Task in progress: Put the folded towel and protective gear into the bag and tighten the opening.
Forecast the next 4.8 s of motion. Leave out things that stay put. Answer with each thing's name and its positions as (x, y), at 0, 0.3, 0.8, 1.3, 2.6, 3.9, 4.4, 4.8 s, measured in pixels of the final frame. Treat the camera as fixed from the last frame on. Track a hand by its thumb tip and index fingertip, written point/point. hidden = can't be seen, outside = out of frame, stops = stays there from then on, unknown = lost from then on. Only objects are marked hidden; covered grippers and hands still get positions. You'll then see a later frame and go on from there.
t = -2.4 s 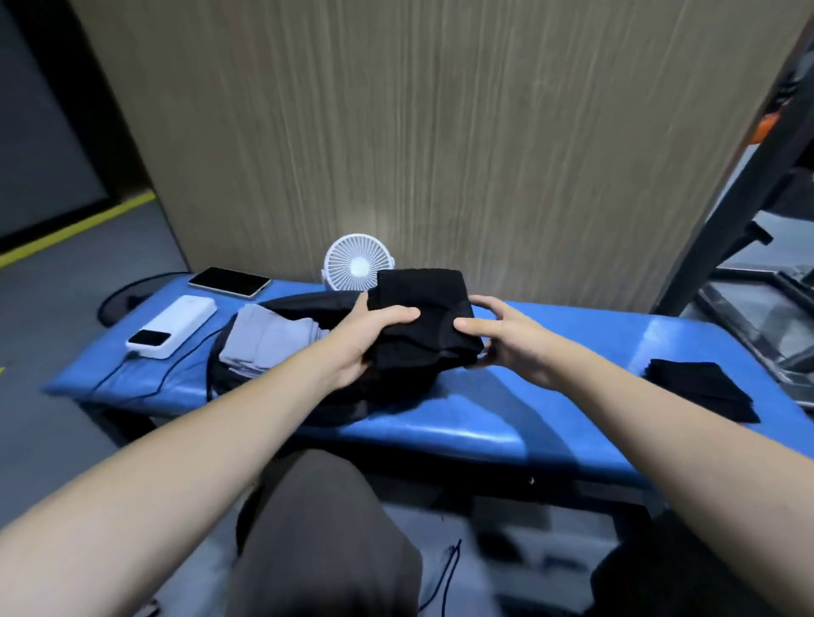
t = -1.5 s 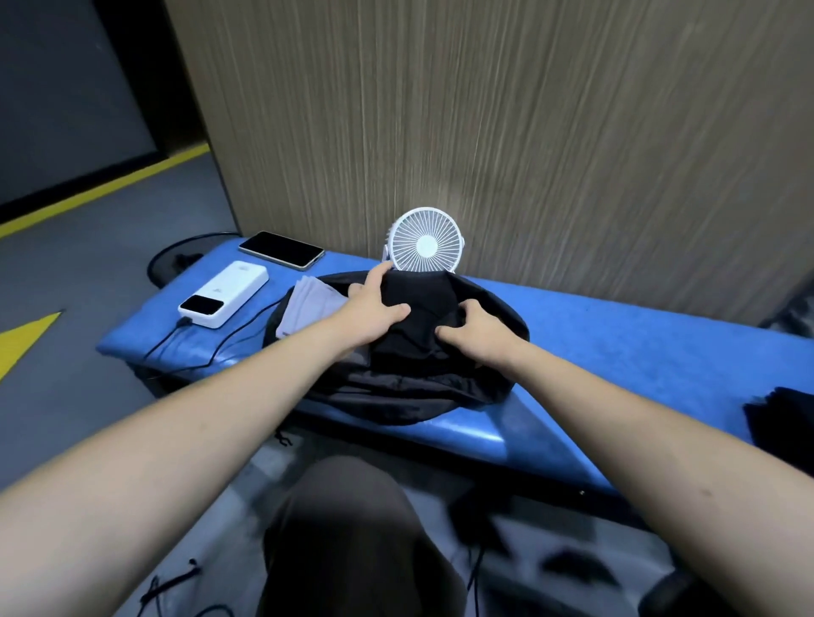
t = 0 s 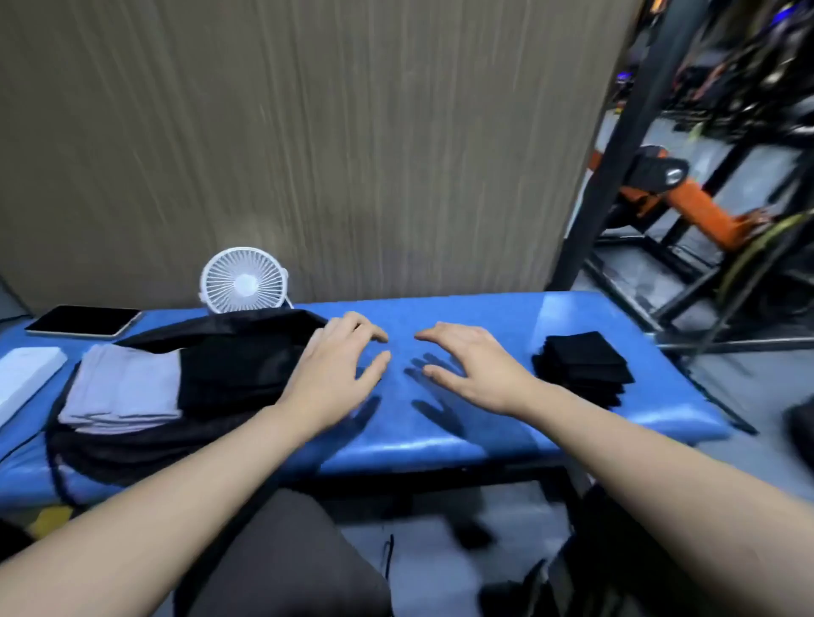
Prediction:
black drawstring bag: (191, 401) (191, 401) (191, 401) (191, 401) (191, 401) (392, 393) (433, 391) (430, 386)
stack of black protective sleeves: (585, 366) (585, 366) (566, 372) (463, 348) (208, 342) (421, 348) (465, 345) (467, 342)
folded light grey cloth: (123, 387) (123, 387) (123, 387) (123, 387) (123, 387) (296, 347) (362, 342) (362, 342)
left hand: (387, 354)/(384, 344) (549, 345)/(529, 331) (567, 351)/(526, 351) (454, 331)/(435, 321) (196, 323)/(182, 312) (409, 332)/(389, 316) (442, 309)/(424, 317) (321, 322)/(333, 315)
right hand: (424, 367)/(420, 338) (596, 324)/(601, 308) (557, 361)/(573, 345) (461, 333)/(470, 318) (195, 324)/(216, 313) (413, 341)/(433, 335) (464, 315)/(481, 311) (496, 310)/(499, 327)

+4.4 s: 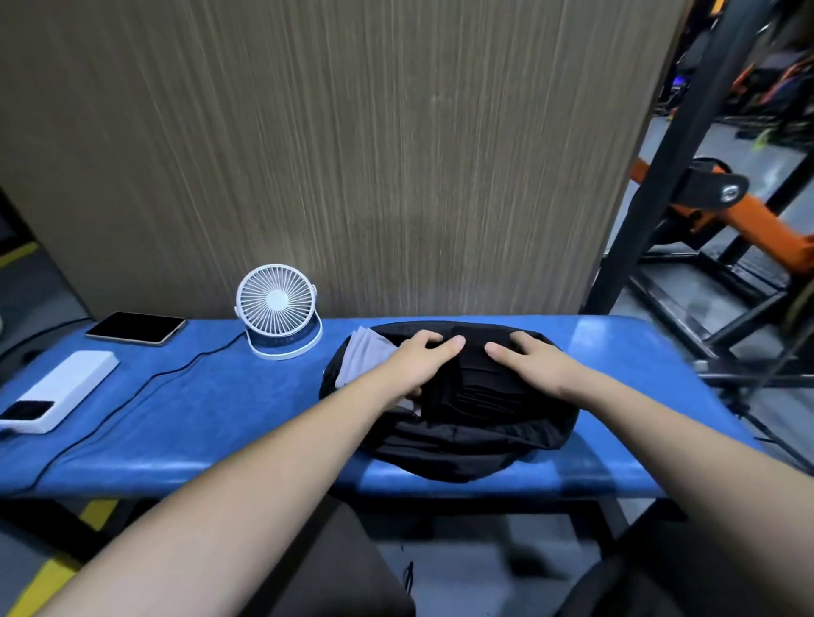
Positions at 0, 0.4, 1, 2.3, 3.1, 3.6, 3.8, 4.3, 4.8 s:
black drawstring bag: (452, 417) (449, 412) (444, 415) (434, 400) (421, 381) (412, 397) (406, 397) (403, 411) (400, 420)
folded black towel: (260, 383) (260, 383) (260, 383) (439, 374) hidden hidden hidden hidden hidden
folded light grey cloth: (369, 359) (369, 359) (369, 359) (375, 378) hidden hidden hidden hidden hidden
left hand: (464, 334)/(446, 340) (343, 341)/(355, 335) (331, 372)/(330, 360) (331, 355)/(317, 357) (287, 264)/(294, 277) (296, 343)/(300, 339) (270, 325)/(286, 338) (277, 349)/(261, 352) (309, 358)/(319, 339)
right hand: (486, 341)/(506, 336) (521, 337)/(525, 354) (558, 411)/(550, 406) (537, 340)/(529, 279) (534, 375)/(530, 354) (557, 352)/(544, 361) (533, 378)/(521, 377) (357, 387)/(344, 372) (381, 375)/(342, 323)

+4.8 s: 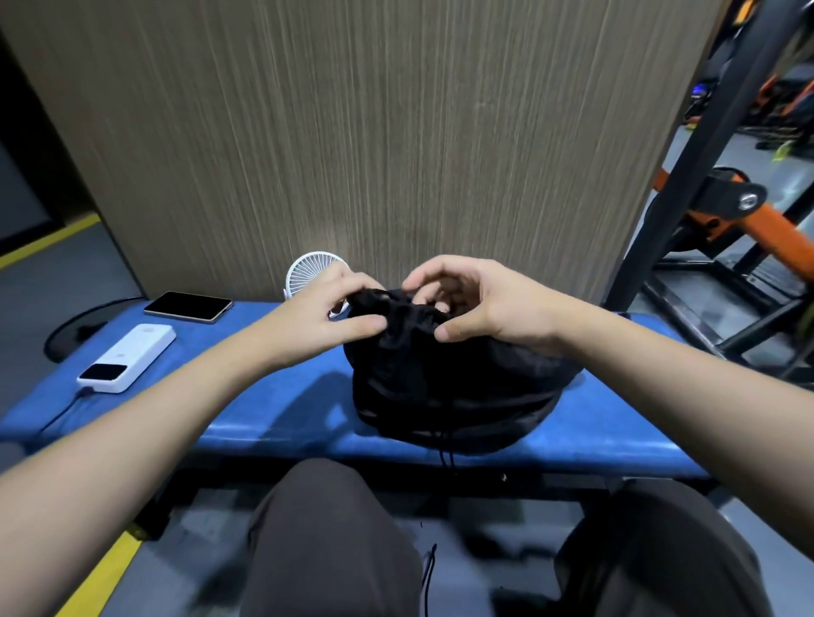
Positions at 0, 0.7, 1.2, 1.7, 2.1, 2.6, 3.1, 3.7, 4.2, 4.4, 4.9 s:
left hand: (384, 322)/(386, 309) (368, 329)/(357, 314) (352, 331)/(354, 307) (368, 348)/(352, 353) (393, 350)/(367, 330) (319, 330)/(327, 326) (356, 356)/(351, 342) (381, 338)/(380, 346) (351, 336)/(332, 347) (331, 337)/(312, 348) (363, 342)/(356, 332)
right hand: (440, 341)/(410, 295) (408, 370)/(399, 328) (412, 364)/(384, 275) (376, 349)/(360, 326) (380, 326)/(381, 289) (390, 327)/(367, 289) (373, 332)/(399, 319) (367, 347)/(372, 310) (393, 342)/(399, 319) (401, 337)/(420, 321) (376, 314)/(381, 307)

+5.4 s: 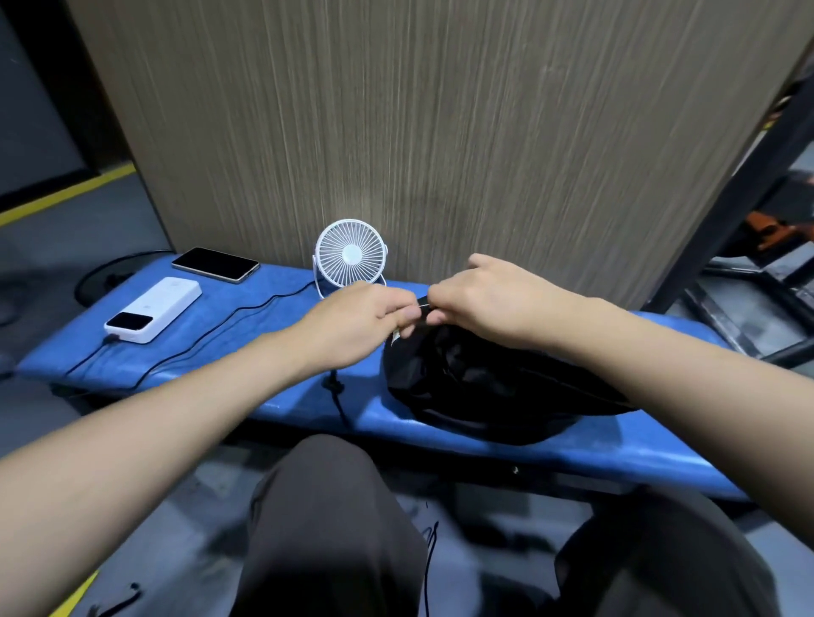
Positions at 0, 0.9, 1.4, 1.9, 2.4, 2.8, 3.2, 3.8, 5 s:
black drawstring bag: (493, 379) (487, 379) (499, 380) (497, 378) (498, 362) (491, 366) (497, 371) (502, 366) (681, 352)
left hand: (420, 308)/(401, 334) (329, 293)/(323, 323) (467, 339)/(449, 323) (447, 321)/(438, 327) (313, 277)/(298, 282) (362, 327)/(354, 330) (485, 328)/(456, 327) (462, 338)/(467, 323) (650, 345)/(654, 294)
right hand: (426, 313)/(452, 316) (414, 345)/(443, 321) (446, 336)/(452, 334) (457, 338)/(455, 333) (498, 326)/(504, 324) (482, 312)/(497, 315) (470, 325)/(468, 317) (494, 347)/(487, 307) (705, 372)/(733, 309)

